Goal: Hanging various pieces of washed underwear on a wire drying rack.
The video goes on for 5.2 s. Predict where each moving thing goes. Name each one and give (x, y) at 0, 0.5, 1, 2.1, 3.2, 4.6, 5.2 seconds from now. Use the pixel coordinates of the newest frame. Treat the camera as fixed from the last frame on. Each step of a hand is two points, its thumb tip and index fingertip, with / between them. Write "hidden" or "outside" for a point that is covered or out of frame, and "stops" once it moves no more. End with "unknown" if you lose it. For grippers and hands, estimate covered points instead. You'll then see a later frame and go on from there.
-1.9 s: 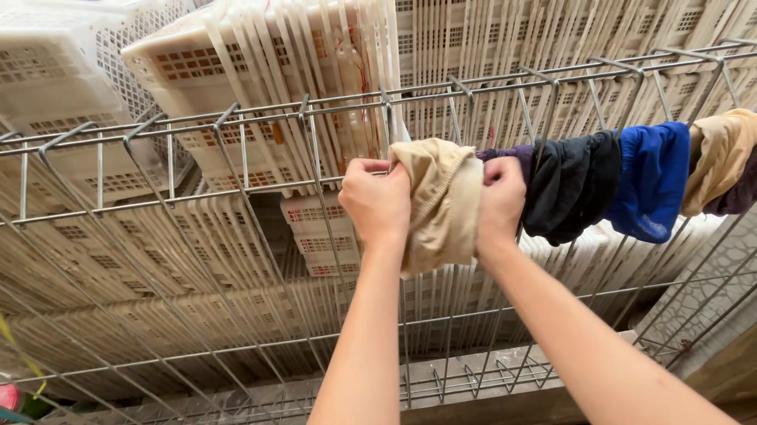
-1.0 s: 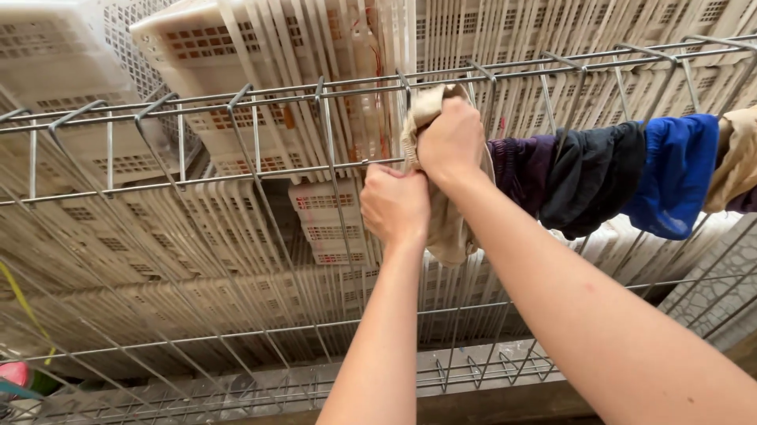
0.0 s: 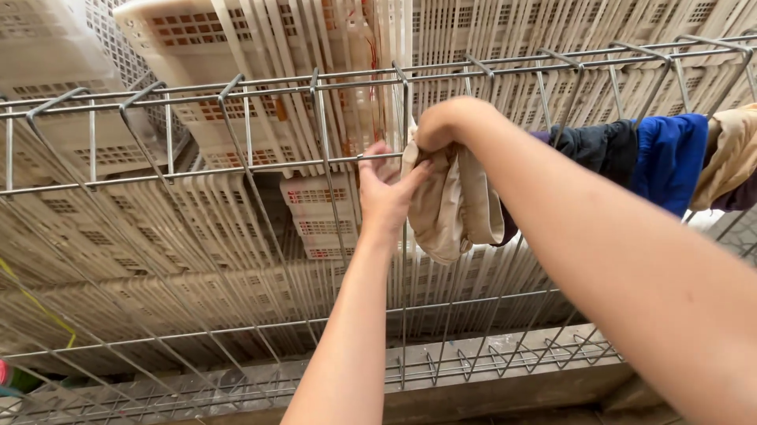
beige underwear: (452, 198) (442, 212) (441, 196) (455, 207) hidden hidden hidden
left hand: (425, 164)/(387, 148) (415, 158)/(427, 155) (429, 148)/(440, 170) (464, 160)/(460, 147) (459, 192)/(458, 166) outside outside
right hand: (422, 147)/(434, 151) (421, 135)/(426, 120) (463, 207)/(463, 215) (472, 194)/(454, 198) outside outside outside

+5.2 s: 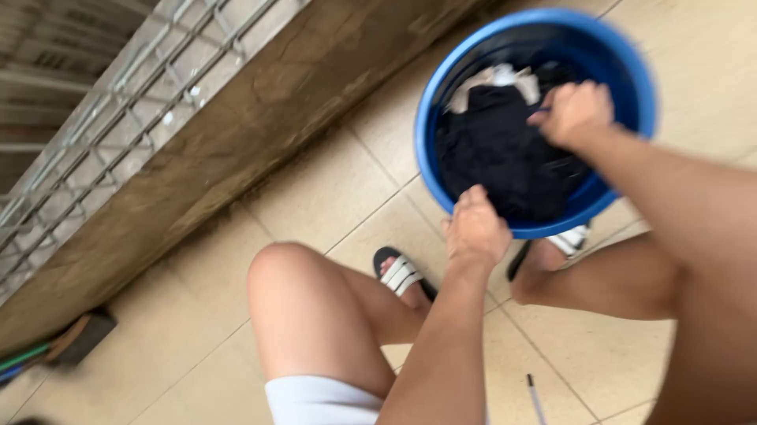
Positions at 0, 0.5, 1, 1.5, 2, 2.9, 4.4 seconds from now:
navy blue boxer briefs: (544, 120) (626, 119) hidden hidden hidden hidden hidden
left hand: (500, 221)/(481, 192) (554, 263)/(517, 222) unknown
right hand: (531, 123)/(546, 111) (702, 100)/(656, 113) unknown

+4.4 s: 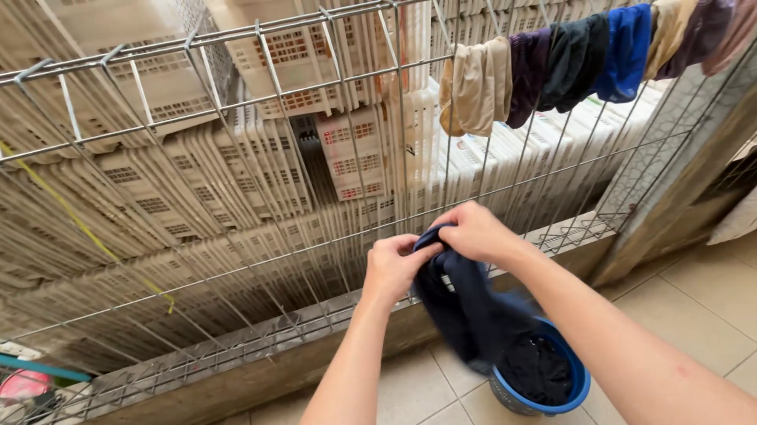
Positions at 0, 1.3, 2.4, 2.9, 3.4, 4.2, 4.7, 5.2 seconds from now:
navy blue boxer briefs: (467, 305) (390, 258) (382, 279) (391, 289) (399, 337) (395, 245) (372, 205) (433, 100)
left hand: (437, 250)/(432, 247) (286, 213)/(301, 212) (269, 263)/(274, 234) (275, 242)/(281, 254) (319, 357)/(331, 326) (264, 254)/(281, 267) (314, 148)/(302, 144) outside
right hand: (445, 237)/(432, 240) (497, 219)/(501, 217) (499, 228)/(486, 214) (491, 222)/(490, 215) (489, 316)/(469, 281) (485, 156)/(488, 160) (479, 224)/(472, 214) (454, 164)/(450, 164)

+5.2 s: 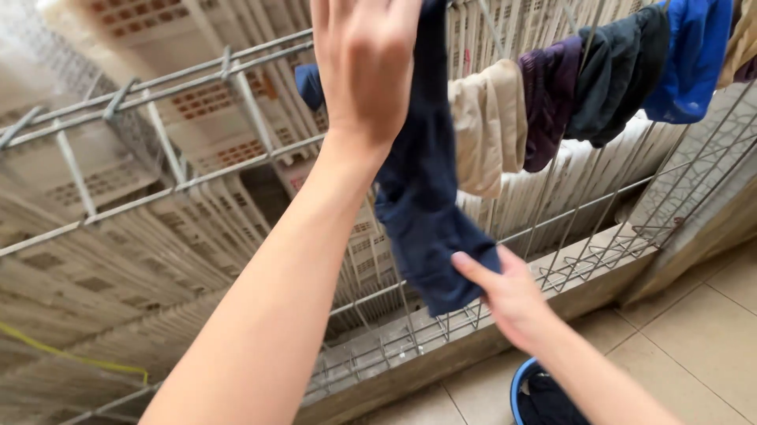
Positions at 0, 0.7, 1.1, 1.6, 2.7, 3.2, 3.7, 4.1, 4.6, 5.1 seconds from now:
navy blue boxer briefs: (423, 189) (432, 204) (428, 194) (430, 192) (413, 172) (413, 150) (433, 180) (442, 168) (433, 194) (443, 177)
left hand: (396, 21)/(397, 19) (424, 80)/(421, 74) (407, 59)/(405, 49) (437, 85)/(431, 76) (384, 171)/(384, 172) (368, 183)/(362, 160) (440, 136)/(416, 93) (445, 146)/(427, 101) (431, 150)/(424, 117) (638, 372)/(623, 338)
right hand: (463, 260)/(459, 250) (437, 221)/(434, 219) (438, 212)/(433, 210) (458, 228)/(452, 211) (473, 176)/(453, 166) (455, 192)/(445, 199) (465, 205)/(454, 185) (460, 202)/(455, 203) (560, 302)/(549, 300) (752, 417)/(734, 413)

